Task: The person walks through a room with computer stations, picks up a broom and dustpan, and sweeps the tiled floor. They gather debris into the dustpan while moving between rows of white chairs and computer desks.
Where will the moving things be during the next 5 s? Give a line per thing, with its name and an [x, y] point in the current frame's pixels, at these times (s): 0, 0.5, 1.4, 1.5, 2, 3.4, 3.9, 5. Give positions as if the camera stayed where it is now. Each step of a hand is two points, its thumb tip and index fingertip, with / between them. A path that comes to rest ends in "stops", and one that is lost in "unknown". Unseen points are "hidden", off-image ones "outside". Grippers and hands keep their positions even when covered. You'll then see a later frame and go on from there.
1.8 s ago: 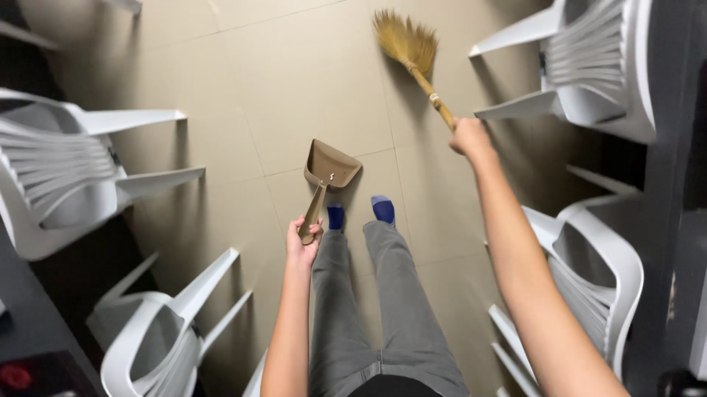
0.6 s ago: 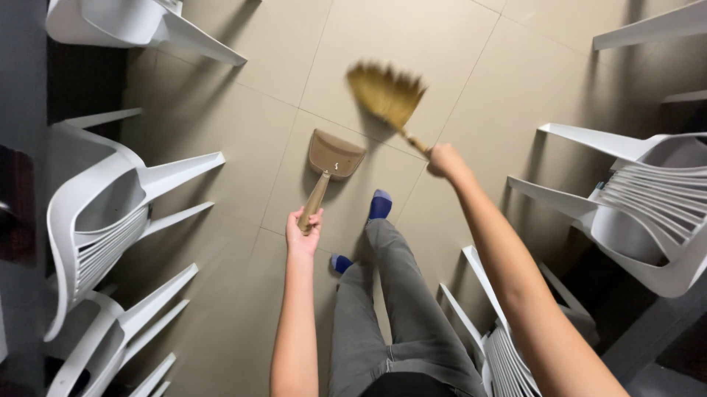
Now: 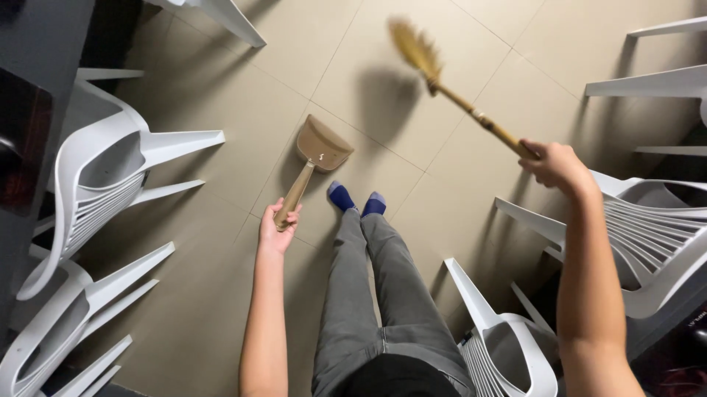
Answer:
straw broom with bamboo handle: [444, 92] [376, 168] [371, 95] [338, 129] [359, 48] hidden [286, 67] [257, 123]
brown long-handled dustpan: [316, 158] [294, 160] [283, 160] [280, 159] [272, 146] [249, 90] [256, 106] [251, 179]
left hand: [279, 204]/[282, 196] [276, 190]/[276, 185] [254, 198]/[258, 194] [252, 200]/[257, 195] [251, 198]/[259, 192] [261, 158]/[266, 151] [260, 153]/[267, 150] [274, 214]/[277, 207]
right hand: [521, 163]/[520, 144] [400, 217]/[399, 209] [401, 142]/[397, 135] [392, 160]/[388, 158] [436, 108]/[435, 88] [280, 3]/outside [370, 45]/[358, 45] [330, 101]/[319, 100]

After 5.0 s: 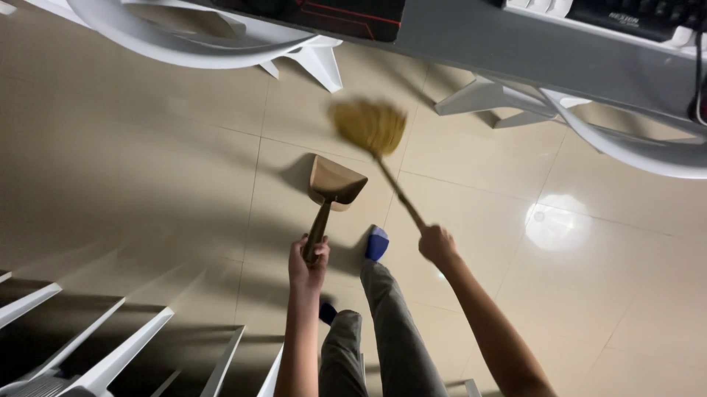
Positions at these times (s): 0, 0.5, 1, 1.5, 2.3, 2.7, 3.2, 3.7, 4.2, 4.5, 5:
straw broom with bamboo handle: [380, 161] [427, 204] [360, 210] [293, 236] [259, 194] [291, 86] [303, 96] [242, 181] [338, 273] [231, 229] [283, 339]
brown long-handled dustpan: [331, 195] [318, 201] [246, 206] [233, 197] [210, 176] [203, 157] [193, 145] [201, 164] [188, 176] [191, 184] [221, 214]
left hand: [305, 237]/[312, 234] [266, 256]/[274, 248] [215, 238]/[218, 235] [190, 227]/[196, 221] [152, 203]/[164, 203] [151, 204]/[167, 202] [152, 200]/[163, 194] [159, 191]/[170, 192] [130, 209]/[146, 194] [137, 197]/[146, 194] [144, 230]/[165, 211]
right hand: [425, 237]/[422, 221] [514, 323]/[521, 317] [378, 254]/[381, 257] [351, 332]/[357, 321] [311, 256]/[319, 265] [302, 180]/[312, 164] [315, 148]/[321, 135] [315, 281]/[315, 252] [309, 343]/[321, 331] [232, 313]/[239, 294] outside

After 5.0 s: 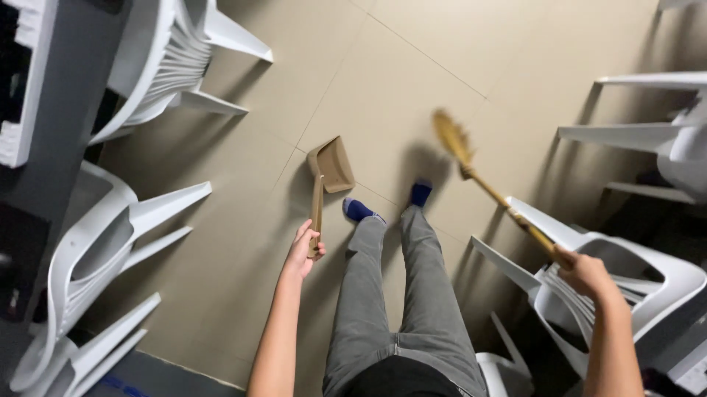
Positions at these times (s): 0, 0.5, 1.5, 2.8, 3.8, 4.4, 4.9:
straw broom with bamboo handle: [477, 180] [430, 205] [568, 215] [502, 267] [495, 355] [450, 306] [493, 328]
brown long-handled dustpan: [326, 175] [389, 181] [487, 190] [478, 221] [467, 265] [425, 283] [414, 271]
left hand: [315, 234]/[310, 220] [361, 215]/[355, 202] [442, 219]/[434, 206] [443, 225]/[437, 213] [428, 262]/[426, 249] [390, 285]/[390, 276] [362, 283]/[362, 269]
right hand: [556, 269]/[553, 246] [464, 266]/[462, 253] [522, 226]/[525, 227] [488, 268]/[491, 271] [446, 367]/[460, 370] [414, 341]/[416, 337] outside/[473, 390]

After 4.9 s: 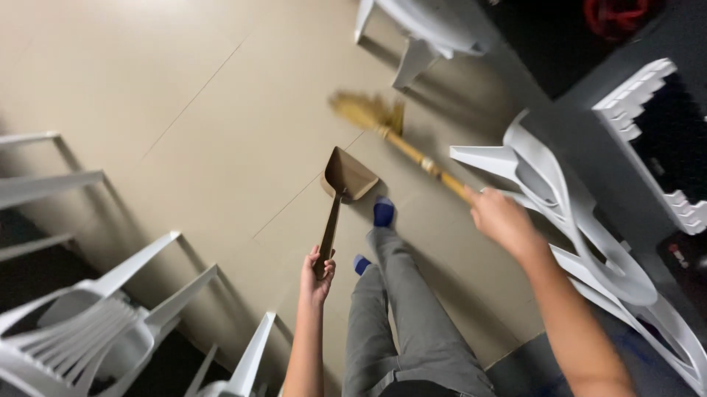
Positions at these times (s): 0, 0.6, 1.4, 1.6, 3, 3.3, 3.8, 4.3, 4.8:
straw broom with bamboo handle: [395, 139] [337, 223] [294, 193] [299, 246] [214, 362] [172, 364] [259, 319] outside [284, 373]
brown long-handled dustpan: [345, 189] [315, 246] [298, 291] [297, 291] [282, 339] [268, 355] [282, 354] [303, 370] outside
left hand: [318, 254]/[318, 242] [303, 290]/[314, 283] [309, 341]/[312, 330] [306, 339]/[313, 328] [322, 373]/[323, 359] [312, 383]/[311, 370] [316, 371]/[316, 358] [350, 390]/[347, 372] outside
right hand: [474, 213]/[467, 189] [399, 232]/[391, 231] [338, 207]/[341, 204] [337, 239]/[340, 237] [218, 320]/[213, 321] [185, 345]/[179, 349] [266, 292]/[264, 291] [274, 359]/[262, 365] [261, 352]/[257, 347]

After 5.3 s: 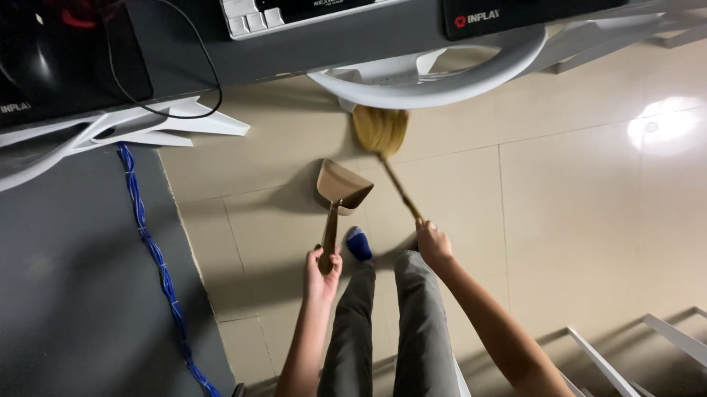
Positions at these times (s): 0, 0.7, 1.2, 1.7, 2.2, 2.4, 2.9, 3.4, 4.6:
straw broom with bamboo handle: [386, 162] [402, 163] [301, 194] [288, 78] [275, 210] [232, 198] [173, 194] [176, 120] [194, 230]
brown long-handled dustpan: [339, 200] [296, 225] [272, 232] [236, 216] [232, 225] [220, 226] [185, 252] [140, 252] [198, 312]
left hand: [319, 248]/[323, 245] [277, 286]/[283, 279] [255, 295]/[262, 286] [235, 280]/[241, 273] [227, 276]/[235, 271] [223, 286]/[232, 278] [200, 304]/[208, 298] [171, 312]/[177, 300] [230, 353]/[231, 348]
right hand: [425, 235]/[420, 219] [446, 233]/[450, 227] [387, 260]/[374, 240] [319, 118]/[322, 107] [363, 238]/[352, 218] [334, 255]/[324, 230] [273, 241]/[267, 218] [199, 137]/[176, 116] [242, 208]/[235, 205]

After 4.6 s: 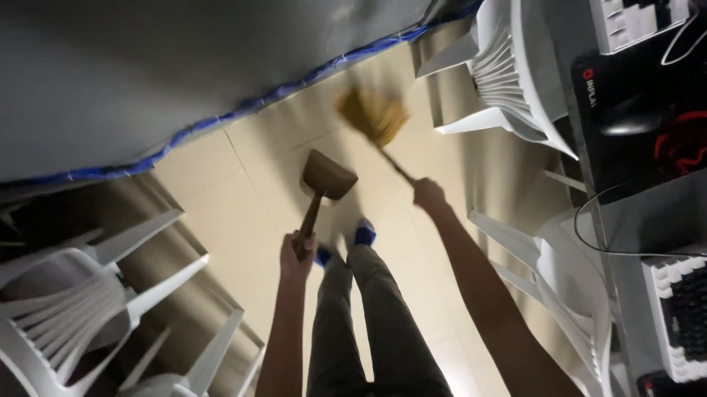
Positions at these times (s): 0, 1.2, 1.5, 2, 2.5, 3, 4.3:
straw broom with bamboo handle: [382, 147] [287, 187] [251, 222] [211, 182] [126, 222] [123, 223] [80, 212]
brown long-handled dustpan: [324, 186] [246, 224] [228, 230] [194, 252] [164, 259] [153, 252] [113, 251]
left hand: [296, 230]/[301, 230] [227, 269]/[239, 263] [214, 279]/[225, 273] [196, 299]/[208, 288] [176, 310]/[185, 298] [178, 288]/[183, 273] [153, 275]/[153, 262]
right hand: [420, 197]/[417, 185] [347, 205]/[334, 195] [334, 233]/[324, 222] [258, 187]/[259, 183] [182, 208]/[172, 195] [137, 178]/[141, 174] [94, 196]/[102, 193]

